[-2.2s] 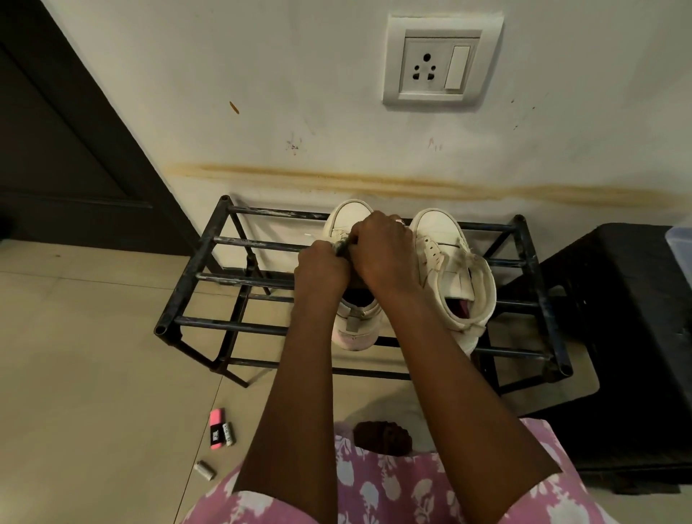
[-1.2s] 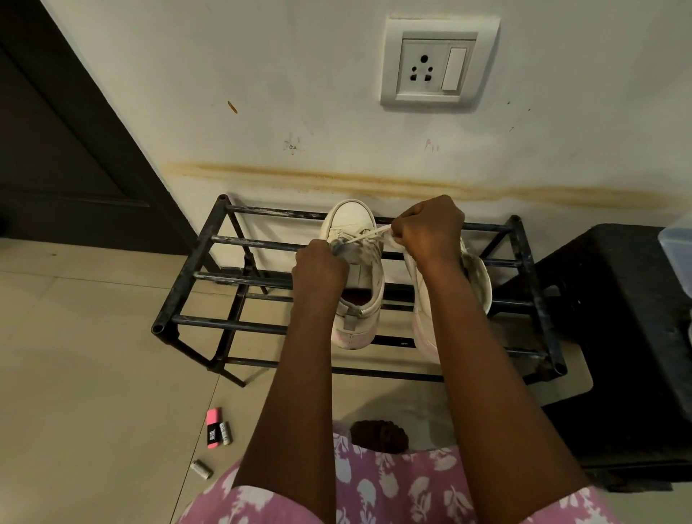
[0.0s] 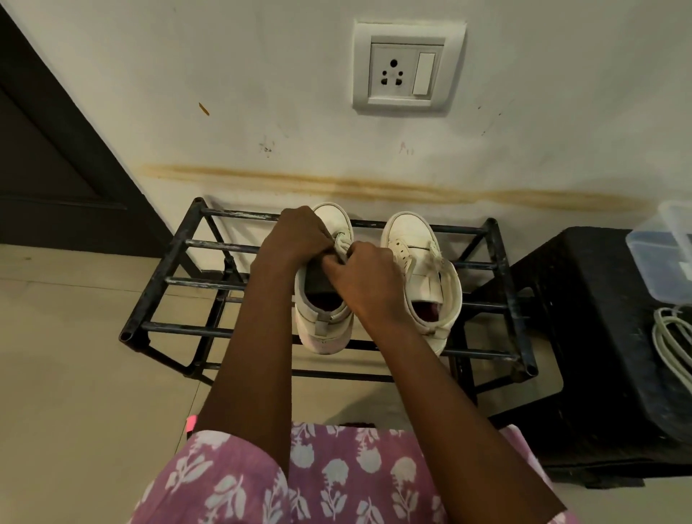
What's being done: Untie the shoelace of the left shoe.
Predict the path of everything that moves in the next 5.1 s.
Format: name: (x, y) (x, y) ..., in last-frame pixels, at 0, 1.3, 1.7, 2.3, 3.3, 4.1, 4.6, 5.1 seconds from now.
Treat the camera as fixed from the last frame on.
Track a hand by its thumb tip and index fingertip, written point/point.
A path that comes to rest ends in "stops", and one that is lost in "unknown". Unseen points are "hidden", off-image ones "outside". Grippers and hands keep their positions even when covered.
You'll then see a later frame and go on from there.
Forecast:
white shoelace: (341, 242) (340, 240) (331, 235) (319, 239) (295, 229) (345, 241) (297, 233) (309, 239)
left hand: (328, 238)/(327, 238) (332, 239)/(334, 239) (322, 226)/(321, 223) (310, 216)/(320, 203) (248, 203)/(246, 191) (339, 240)/(337, 233) (241, 199)/(229, 192) (289, 228)/(292, 220)
right hand: (331, 249)/(343, 258) (355, 247)/(356, 250) stops

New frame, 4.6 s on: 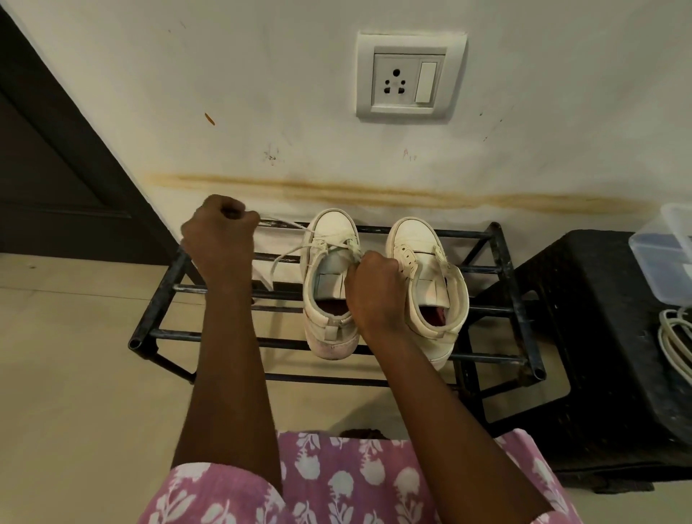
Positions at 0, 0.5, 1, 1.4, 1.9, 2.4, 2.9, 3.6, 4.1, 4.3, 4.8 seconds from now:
white shoelace: (303, 240) (314, 245) (344, 244) (334, 240) (337, 243) (339, 244) (314, 237) (335, 241) (312, 240) (342, 241) (328, 243)
left hand: (247, 206)/(235, 200) (294, 234)/(297, 226) (338, 240)/(332, 238) (324, 235)/(325, 235) (322, 227)/(331, 218) (324, 236)/(326, 239) (287, 217)/(300, 214) (321, 232)/(334, 230) (291, 214)/(304, 201) (342, 235)/(343, 235) (304, 228)/(321, 233)

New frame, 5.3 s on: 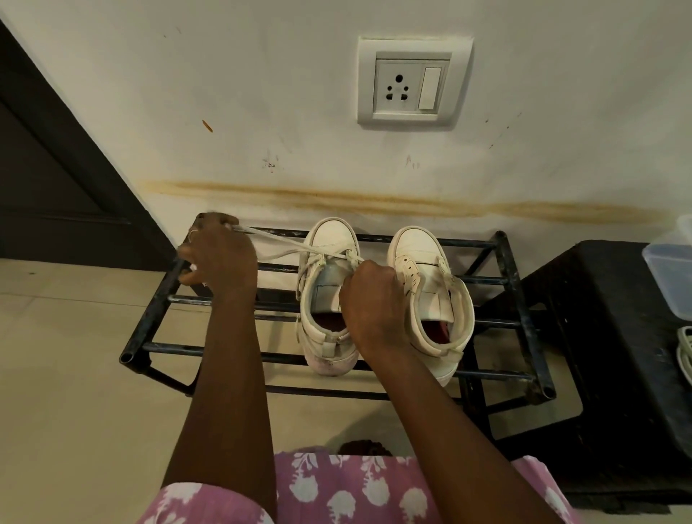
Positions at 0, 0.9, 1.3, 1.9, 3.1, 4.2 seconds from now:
white shoelace: (292, 245) (332, 253) (301, 243) (299, 261) (332, 253) (350, 242)
left hand: (221, 228)/(223, 221) (326, 245)/(321, 248) (258, 229)/(268, 225) (264, 238)/(267, 243) (309, 278)/(310, 261) (312, 282)/(316, 260)
right hand: (360, 268)/(359, 272) (361, 267)/(360, 268) (358, 269)/(357, 272) (353, 267)/(358, 267) (350, 245)/(348, 245) (407, 218)/(393, 216)

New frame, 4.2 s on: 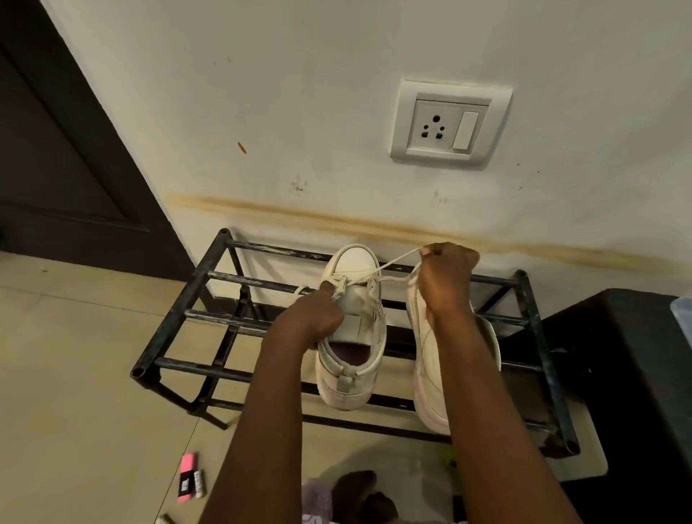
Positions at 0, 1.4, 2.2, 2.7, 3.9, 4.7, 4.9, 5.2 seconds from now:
white shoelace: (373, 271) (349, 286) (363, 280) (390, 279) (332, 281) (216, 272) (256, 286) (264, 296)
left hand: (332, 309)/(336, 286) (334, 315)/(341, 308) (331, 316)/(338, 310) (363, 291)/(351, 299) (323, 278)/(330, 275) (130, 259)/(147, 242) (216, 229)/(214, 215) (338, 273)/(340, 267)
right hand: (433, 252)/(419, 249) (375, 273)/(375, 260) (401, 262)/(407, 275) (441, 260)/(445, 281) (356, 294)/(367, 292) (379, 298)/(375, 292) stops

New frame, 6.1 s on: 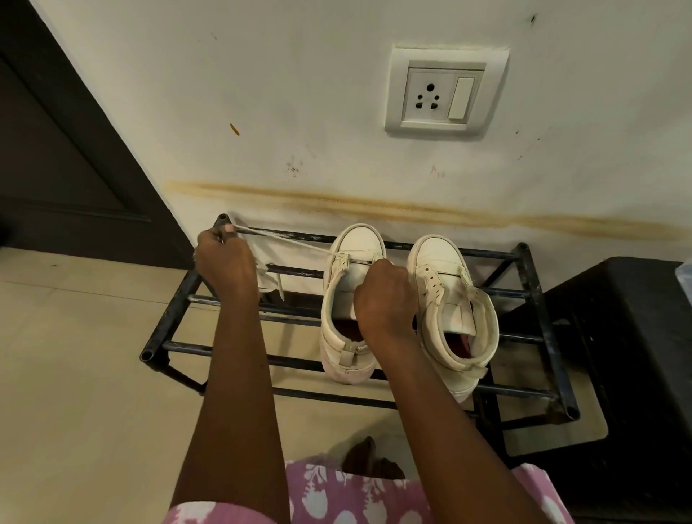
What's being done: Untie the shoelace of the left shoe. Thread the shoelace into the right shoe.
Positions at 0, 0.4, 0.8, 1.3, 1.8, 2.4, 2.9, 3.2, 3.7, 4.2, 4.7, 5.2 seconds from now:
white shoelace: (265, 254) (252, 243) (266, 273) (309, 249) (269, 261) (302, 263) (489, 240) (666, 289) outside outside outside outside
left hand: (223, 227)/(222, 227) (204, 214)/(183, 208) (337, 251)/(335, 244) (296, 251)/(300, 250) (262, 211)/(273, 215) (284, 173)/(297, 166) (372, 309)/(385, 339) (419, 221)/(431, 270) outside outside outside outside
right hand: (375, 275)/(377, 270) (378, 276)/(378, 270) (377, 274)/(376, 270) (378, 276)/(377, 273) (350, 262)/(357, 241) (288, 221)/(277, 232) (532, 138)/(522, 160) (640, 225)/(642, 264) outside outside outside outside

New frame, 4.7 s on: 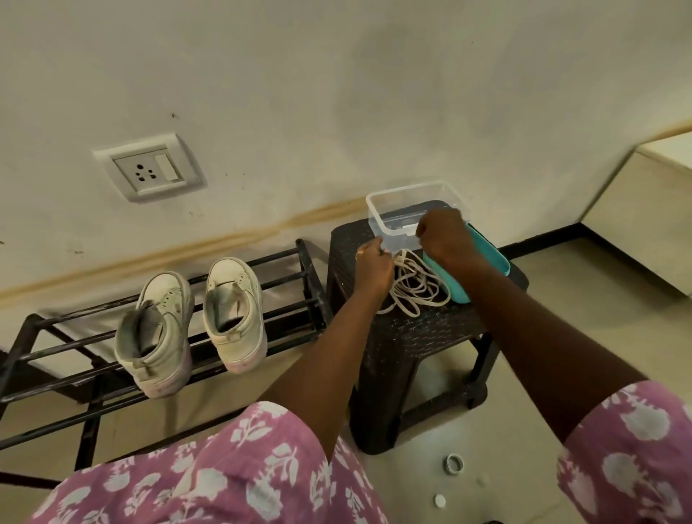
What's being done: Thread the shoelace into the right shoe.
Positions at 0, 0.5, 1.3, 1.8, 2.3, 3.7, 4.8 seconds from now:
white shoelace: (463, 268) (469, 273) (313, 173) (192, 256) (255, 274) (271, 325) (271, 329)
left hand: (385, 249)/(382, 234) (426, 251)/(432, 237) (322, 210)/(338, 217) (159, 228)/(174, 241) (228, 231)/(228, 238) (233, 277)/(235, 274) (235, 275)/(236, 272)
right hand: (428, 229)/(424, 223) (453, 255)/(449, 242) (321, 166)/(326, 163) (219, 240)/(219, 239) (260, 262)/(263, 267) (247, 275)/(248, 277) (250, 268)/(246, 269)

